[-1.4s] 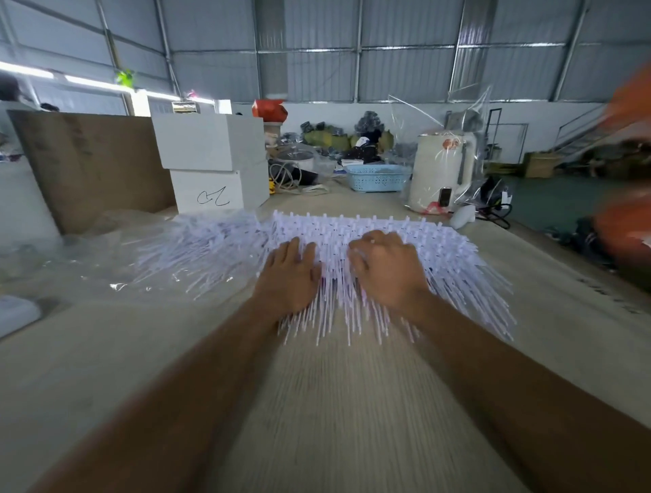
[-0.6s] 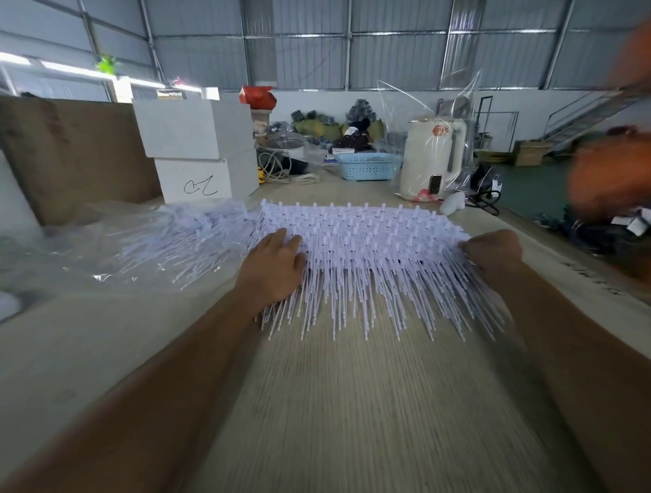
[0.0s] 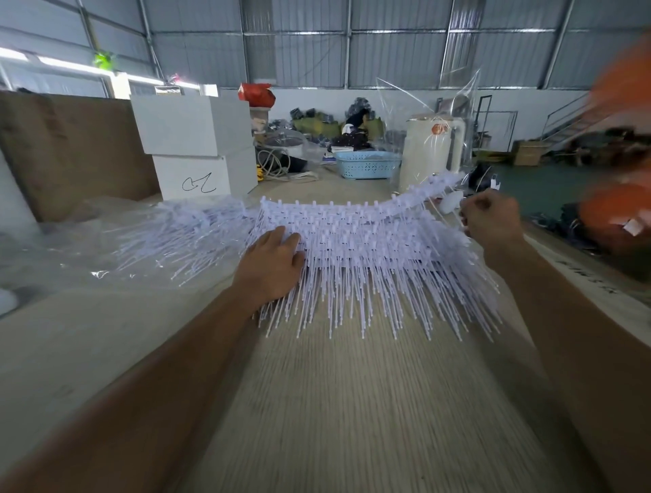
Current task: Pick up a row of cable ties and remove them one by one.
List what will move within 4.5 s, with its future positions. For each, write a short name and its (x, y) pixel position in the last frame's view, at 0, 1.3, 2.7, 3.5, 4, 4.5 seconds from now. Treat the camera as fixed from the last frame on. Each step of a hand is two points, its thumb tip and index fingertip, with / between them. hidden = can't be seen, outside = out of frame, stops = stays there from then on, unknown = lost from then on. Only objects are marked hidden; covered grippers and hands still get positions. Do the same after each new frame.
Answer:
row of white cable ties: (381, 215) (359, 200) (328, 168) (310, 226) (310, 216) (328, 124)
pair of white cable tie rows: (387, 206) (361, 175) (332, 124) (306, 166) (306, 165) (328, 39)
left hand: (299, 250)/(294, 234) (300, 240)/(293, 224) (307, 234)/(318, 213) (284, 209)/(279, 205) (283, 190)/(282, 193) (298, 69)/(308, 51)
right hand: (465, 203)/(459, 207) (460, 201)/(454, 199) (345, 63)/(337, 62) (313, 189)/(307, 188) (330, 176)/(337, 169) (363, 71)/(389, 47)

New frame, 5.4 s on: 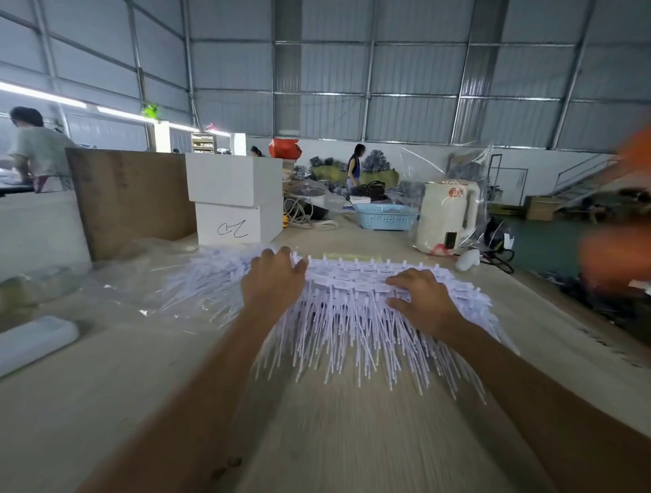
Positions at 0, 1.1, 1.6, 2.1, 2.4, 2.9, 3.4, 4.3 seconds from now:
row of white cable ties: (351, 290) (353, 276) (373, 331) (361, 333) (342, 342) (328, 343) (320, 331) (320, 335)
pair of white cable tie rows: (351, 269) (371, 284) stops
left hand: (301, 257)/(287, 260) (273, 241)/(272, 244) (398, 305)/(397, 304) (365, 304)/(367, 313) (382, 301)/(383, 314) (383, 302)/(382, 317) (400, 309)/(391, 315) (388, 300)/(390, 301)
right hand: (388, 298)/(386, 281) (421, 233)/(428, 255) (414, 291)/(427, 318) (447, 325)/(440, 328) (410, 317)/(410, 318) (406, 308)/(411, 320) (413, 322)/(421, 325) (414, 294)/(396, 298)

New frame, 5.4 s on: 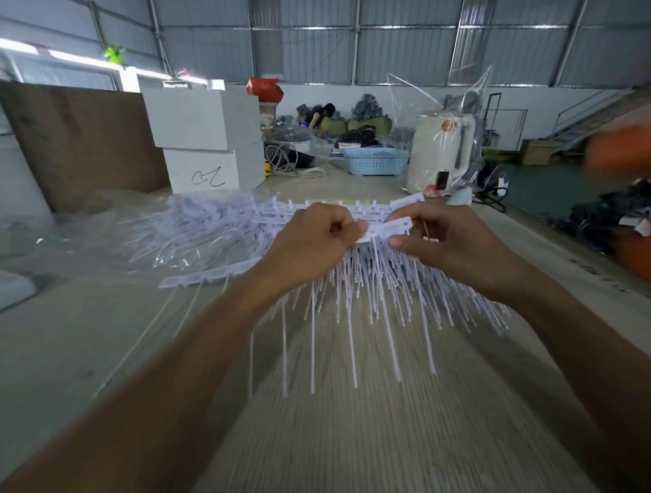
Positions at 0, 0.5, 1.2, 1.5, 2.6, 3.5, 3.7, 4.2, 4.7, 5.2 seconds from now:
row of white cable ties: (305, 280) (307, 286) (301, 288) (295, 288) (307, 291) (297, 287) (304, 289) (306, 285) (298, 282) (312, 287)
bunch of loose white cable ties: (419, 219) (410, 220) (409, 221) (399, 237) (402, 220) (398, 219) (401, 218) (405, 215) (392, 236) (426, 197)
left hand: (364, 220)/(350, 248) (353, 235)/(354, 249) (370, 236)/(363, 259) (368, 245)/(365, 247) (374, 237)/(361, 216) (350, 249)/(346, 266) (363, 245)/(354, 269) (367, 229)/(348, 253) (359, 238)/(333, 253) (364, 245)/(370, 254)
right hand: (392, 240)/(385, 227) (381, 238)/(381, 236) (380, 241)/(385, 208) (374, 240)/(383, 255) (376, 229)/(389, 245) (380, 245)/(398, 249) (382, 242)/(402, 259) (389, 240)/(398, 253) (382, 242)/(396, 263) (416, 205)/(420, 233)

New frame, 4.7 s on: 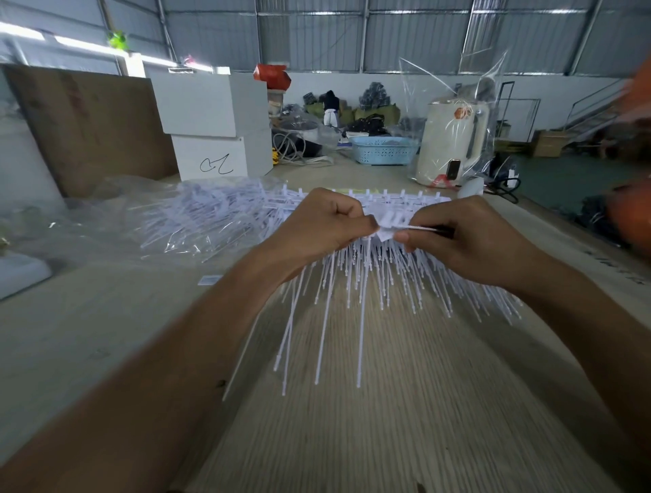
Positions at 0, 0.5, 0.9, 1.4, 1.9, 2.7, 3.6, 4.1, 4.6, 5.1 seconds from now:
row of white cable ties: (310, 269) (324, 275) (332, 276) (332, 275) (331, 270) (342, 273) (348, 272) (342, 271) (325, 264) (337, 263)
bunch of loose white cable ties: (407, 224) (442, 185) (433, 189) (417, 196) (410, 194) (428, 187) (414, 207) (408, 207) (395, 204) (415, 192)
left hand: (373, 226)/(346, 240) (377, 233)/(383, 242) (386, 234)/(380, 222) (385, 228)/(384, 216) (373, 212)/(359, 242) (382, 229)/(381, 249) (386, 241)/(387, 229) (368, 224)/(351, 254) (355, 231)/(355, 241) (375, 224)/(370, 244)
right hand: (397, 230)/(410, 251) (432, 193)/(434, 222) (412, 202)/(404, 231) (394, 206)/(405, 242) (390, 213)/(402, 240) (419, 201)/(440, 236) (390, 221)/(408, 243) (387, 229)/(407, 251) (381, 233)/(381, 238) (400, 213)/(421, 244)

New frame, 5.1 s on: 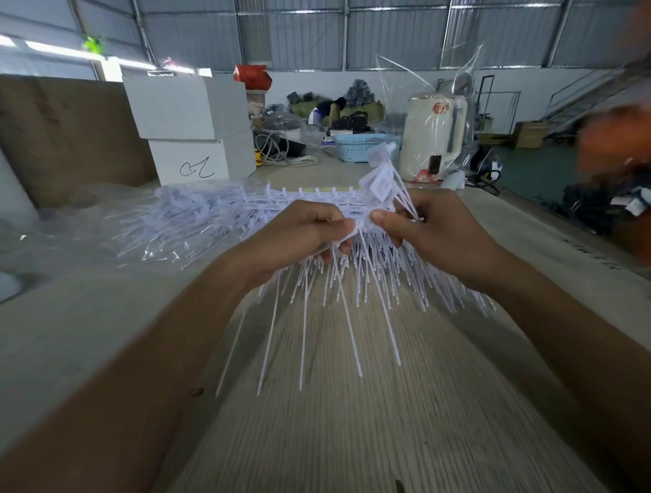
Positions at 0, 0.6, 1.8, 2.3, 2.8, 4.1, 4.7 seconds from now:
row of white cable ties: (315, 262) (318, 265) (327, 254) (302, 248) (319, 261) (291, 257) (313, 267)
bunch of loose white cable ties: (389, 188) (391, 198) (407, 188) (380, 198) (386, 198) (358, 234) (375, 211)
left hand: (352, 221)/(348, 242) (336, 226)/(344, 234) (347, 210)/(357, 216) (332, 216)/(334, 225) (342, 227)/(345, 220) (321, 232)/(323, 239) (342, 209)/(326, 233)
right hand: (374, 210)/(397, 240) (385, 206)/(380, 226) (386, 188)/(384, 227) (392, 202)/(392, 225) (373, 191)/(357, 240) (364, 239)/(380, 227) (365, 209)/(370, 237)

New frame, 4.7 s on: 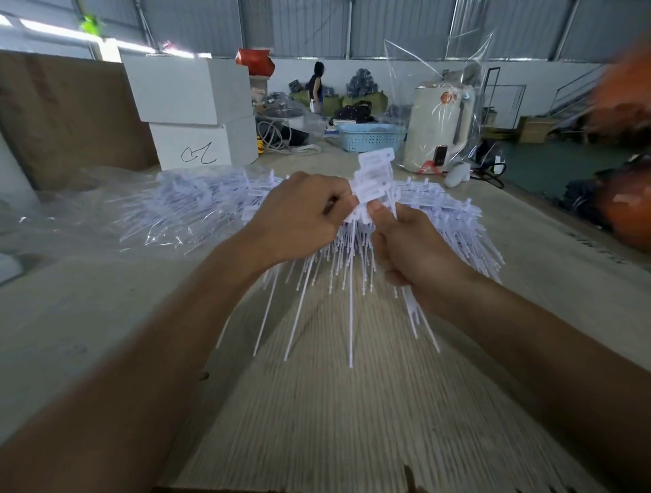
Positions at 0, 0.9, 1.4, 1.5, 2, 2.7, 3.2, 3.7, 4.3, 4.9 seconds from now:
row of white cable ties: (320, 254) (354, 241) (343, 249) (349, 245) (330, 251) (333, 247) (328, 277) (363, 239) (369, 236) (355, 239)
bunch of loose white cable ties: (384, 198) (404, 197) (405, 193) (406, 193) (384, 188) (393, 180) (497, 159) (414, 183) (432, 179) (423, 186)
left hand: (351, 195)/(335, 219) (363, 209)/(371, 206) (373, 205)/(357, 226) (366, 194)/(349, 229) (348, 211)/(337, 233) (366, 193)/(343, 224) (373, 212)/(342, 236) (367, 205)/(375, 206) (359, 194)/(352, 224) (358, 191)/(332, 223)
right hand: (374, 196)/(379, 225) (394, 185)/(370, 236) (378, 194)/(378, 226) (379, 194)/(383, 226) (364, 210)/(370, 226) (371, 195)/(385, 221) (465, 158)/(456, 175) (386, 185)/(383, 222) (391, 189)/(394, 216) (376, 205)/(393, 239)

